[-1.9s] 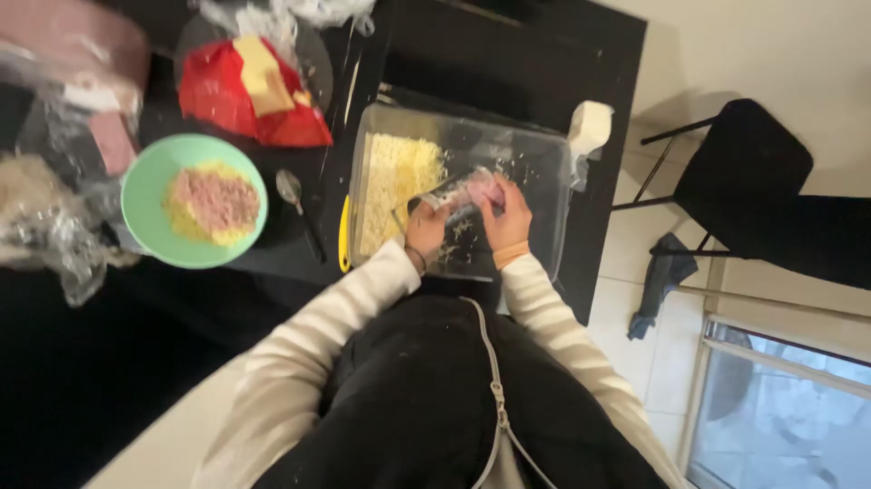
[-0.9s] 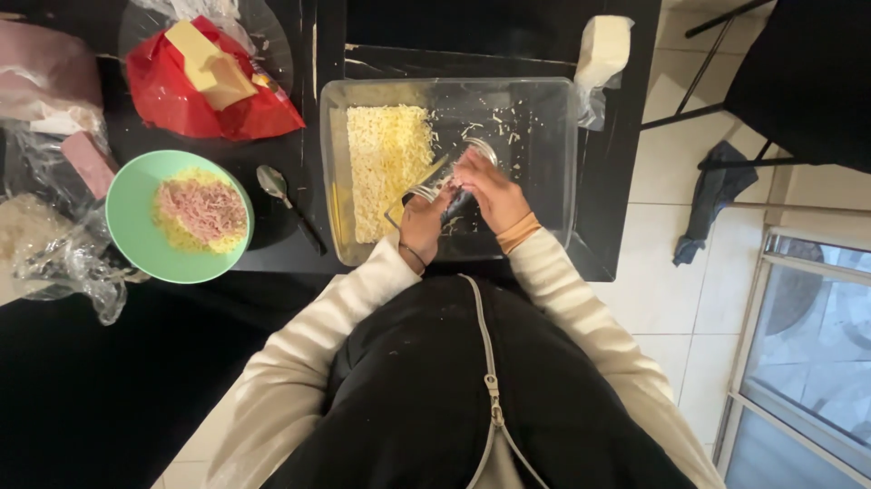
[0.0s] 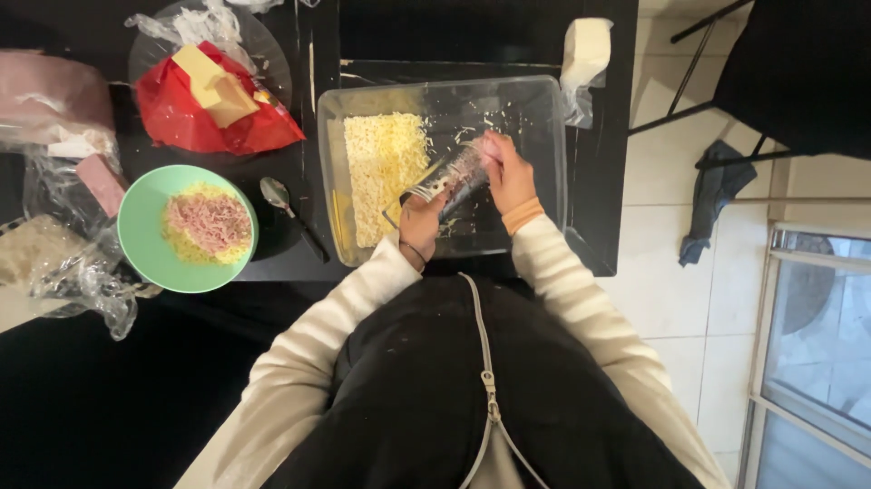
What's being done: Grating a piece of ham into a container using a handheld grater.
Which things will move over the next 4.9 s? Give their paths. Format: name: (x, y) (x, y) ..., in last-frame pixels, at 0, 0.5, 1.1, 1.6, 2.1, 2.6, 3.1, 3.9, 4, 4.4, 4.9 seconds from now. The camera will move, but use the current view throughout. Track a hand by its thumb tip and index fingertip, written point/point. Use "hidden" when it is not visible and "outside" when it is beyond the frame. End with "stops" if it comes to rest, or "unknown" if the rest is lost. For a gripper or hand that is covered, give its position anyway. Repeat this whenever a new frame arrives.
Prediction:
small pink piece of ham: (482, 148) (459, 173) (467, 167) (490, 153) (463, 171) (464, 164) (468, 160) (509, 147) (509, 146) (505, 149) (510, 140)
left hand: (441, 195)/(436, 205) (446, 193)/(449, 200) (450, 197)/(454, 185) (448, 193)/(455, 186) (449, 191)/(449, 200) (450, 193)/(454, 197) (454, 194)/(456, 196) (459, 184)/(457, 196) stops
right hand: (491, 158)/(490, 131) (466, 178)/(461, 163) (473, 170)/(468, 155) (500, 153)/(496, 133) (470, 173)/(464, 159) (471, 166)/(465, 153) (481, 161)/(469, 147) (503, 156)/(509, 132) (504, 155)/(512, 130) (521, 147)/(524, 141) (531, 138)/(520, 131)

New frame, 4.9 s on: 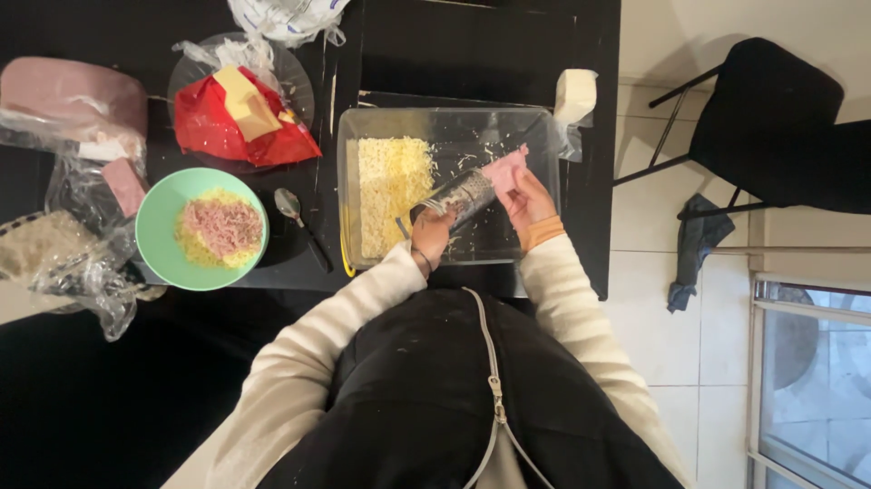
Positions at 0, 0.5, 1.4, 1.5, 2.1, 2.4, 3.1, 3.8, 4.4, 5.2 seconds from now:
metal cylindrical grater: (455, 200) (450, 206) (445, 211) (446, 212) (457, 206) (450, 193) (438, 195) (441, 197) (442, 200) (450, 203)
small pink piece of ham: (504, 170) (478, 179) (465, 191) (465, 190) (492, 171) (494, 166) (466, 178) (471, 176) (471, 187) (480, 189)
left hand: (453, 210)/(449, 222) (453, 213)/(457, 211) (457, 215)/(462, 213) (457, 215)/(463, 215) (456, 211)/(460, 206) (449, 203)/(437, 220) (448, 202)/(440, 218) (446, 204)/(446, 212) (448, 205)/(449, 210) (455, 211)/(449, 225)
right hand: (522, 168)/(512, 162) (489, 186)/(480, 166) (471, 194)/(469, 178) (471, 194)/(469, 178) (498, 174)/(495, 161) (501, 166)/(494, 154) (470, 184)/(463, 168) (474, 180)/(470, 162) (475, 190)/(468, 180) (479, 191)/(473, 180)

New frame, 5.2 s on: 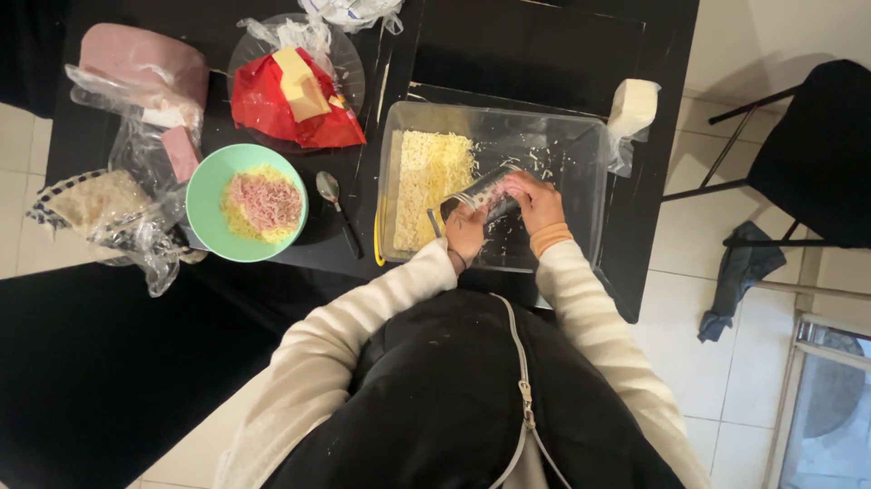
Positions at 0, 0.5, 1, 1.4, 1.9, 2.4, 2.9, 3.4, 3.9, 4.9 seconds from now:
small pink piece of ham: (514, 186) (514, 183) (520, 181) (541, 177) (538, 181) (536, 178) (510, 186) (521, 183) (546, 189) (535, 189)
left hand: (485, 206)/(477, 220) (487, 207)/(479, 223) (486, 206)/(480, 216) (482, 205)/(481, 209) (486, 204)/(475, 218) (487, 205)/(477, 218) (490, 206)/(490, 213) (487, 206)/(488, 210) (480, 212)/(469, 221) (488, 211)/(489, 203)
right hand: (513, 189)/(508, 177) (515, 188)/(510, 176) (520, 182)/(515, 173) (549, 169)/(542, 159) (557, 170)/(545, 160) (547, 173)/(537, 161) (515, 187)/(510, 174) (525, 184)/(520, 175) (553, 184)/(546, 178) (537, 200)/(544, 191)

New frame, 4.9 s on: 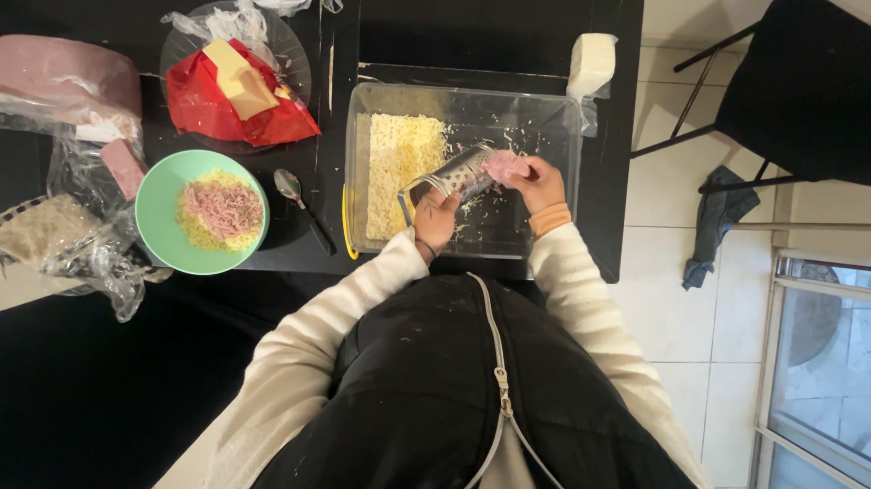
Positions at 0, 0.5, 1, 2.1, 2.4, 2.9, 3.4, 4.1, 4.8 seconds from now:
small pink piece of ham: (504, 166) (494, 167) (500, 167) (479, 170) (490, 157) (495, 161) (475, 164) (504, 159) (513, 162)
left hand: (458, 193)/(458, 185) (459, 194)/(457, 184) (460, 197)/(458, 192) (461, 196)/(465, 187) (459, 190)/(454, 202) (457, 193)/(453, 196) (458, 195)/(458, 196) stops
right hand: (507, 176)/(513, 166) (498, 174)/(507, 158) (499, 172)/(511, 156) (488, 182)/(475, 163) (494, 167)/(488, 146) (497, 172)/(497, 146) (486, 179)/(469, 163) (511, 165)/(500, 151) (515, 169)/(516, 145)

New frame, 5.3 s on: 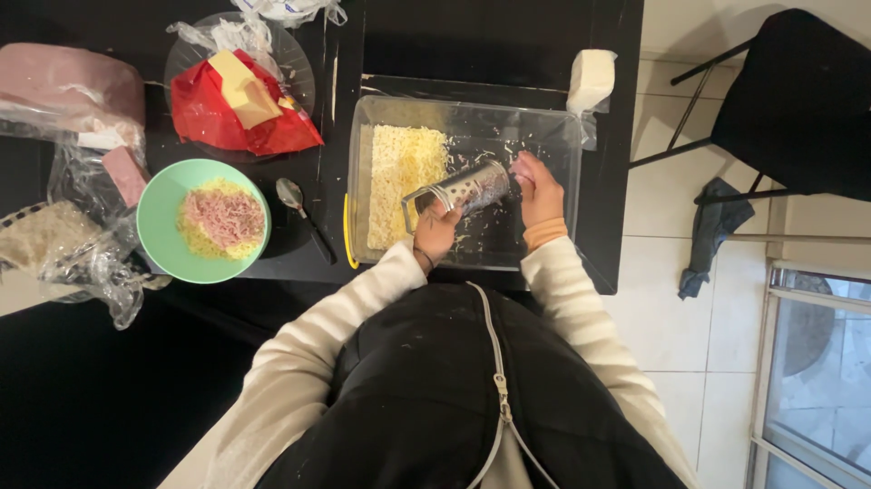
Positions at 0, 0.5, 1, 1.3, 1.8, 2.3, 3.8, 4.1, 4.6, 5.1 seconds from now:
small pink piece of ham: (521, 168) (499, 182) (477, 182) (480, 178) (500, 168) (493, 186) (497, 238) stops
left hand: (460, 209)/(464, 199) (460, 208)/(464, 194) (457, 211)/(460, 207) (457, 210)/(458, 204) (457, 207)/(458, 211) (458, 206)/(462, 201) (455, 205)/(455, 208) (452, 204)/(454, 203) (452, 205)/(447, 212) (457, 206)/(461, 201)
right hand: (522, 175)/(523, 153) (501, 190)/(499, 168) (485, 194)/(474, 174) (487, 191)/(474, 171) (506, 176)/(498, 157) (494, 197)/(490, 175) (489, 214)/(479, 184) (496, 216)/(477, 182) (501, 206)/(499, 171) (495, 204)/(482, 171)

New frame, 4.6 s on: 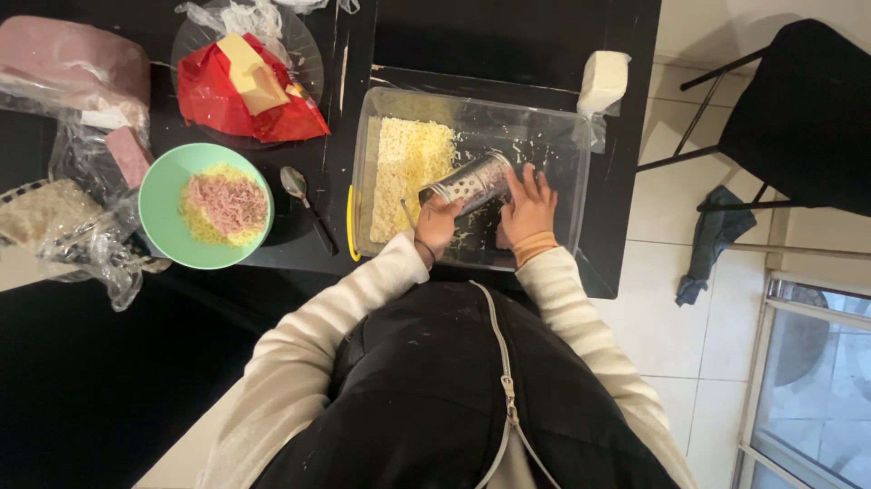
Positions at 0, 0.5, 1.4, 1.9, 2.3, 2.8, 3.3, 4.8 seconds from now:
metal cylindrical grater: (467, 185) (467, 186) (465, 188) (472, 186) (470, 185) (468, 181) (457, 160) (496, 160)
left hand: (459, 201)/(454, 208) (464, 202)/(468, 197) (457, 203)/(459, 202) (464, 198)/(469, 190) (466, 196)/(465, 192) (465, 192)/(459, 188) (454, 182)/(446, 182) (500, 188)/(505, 172)
right hand: (509, 204)/(509, 168) (503, 202)/(492, 168) (509, 197)/(505, 171) (514, 192)/(514, 171) (514, 192)/(509, 172) (518, 180)/(525, 162) (536, 171)/(545, 156) (529, 172)/(535, 154)

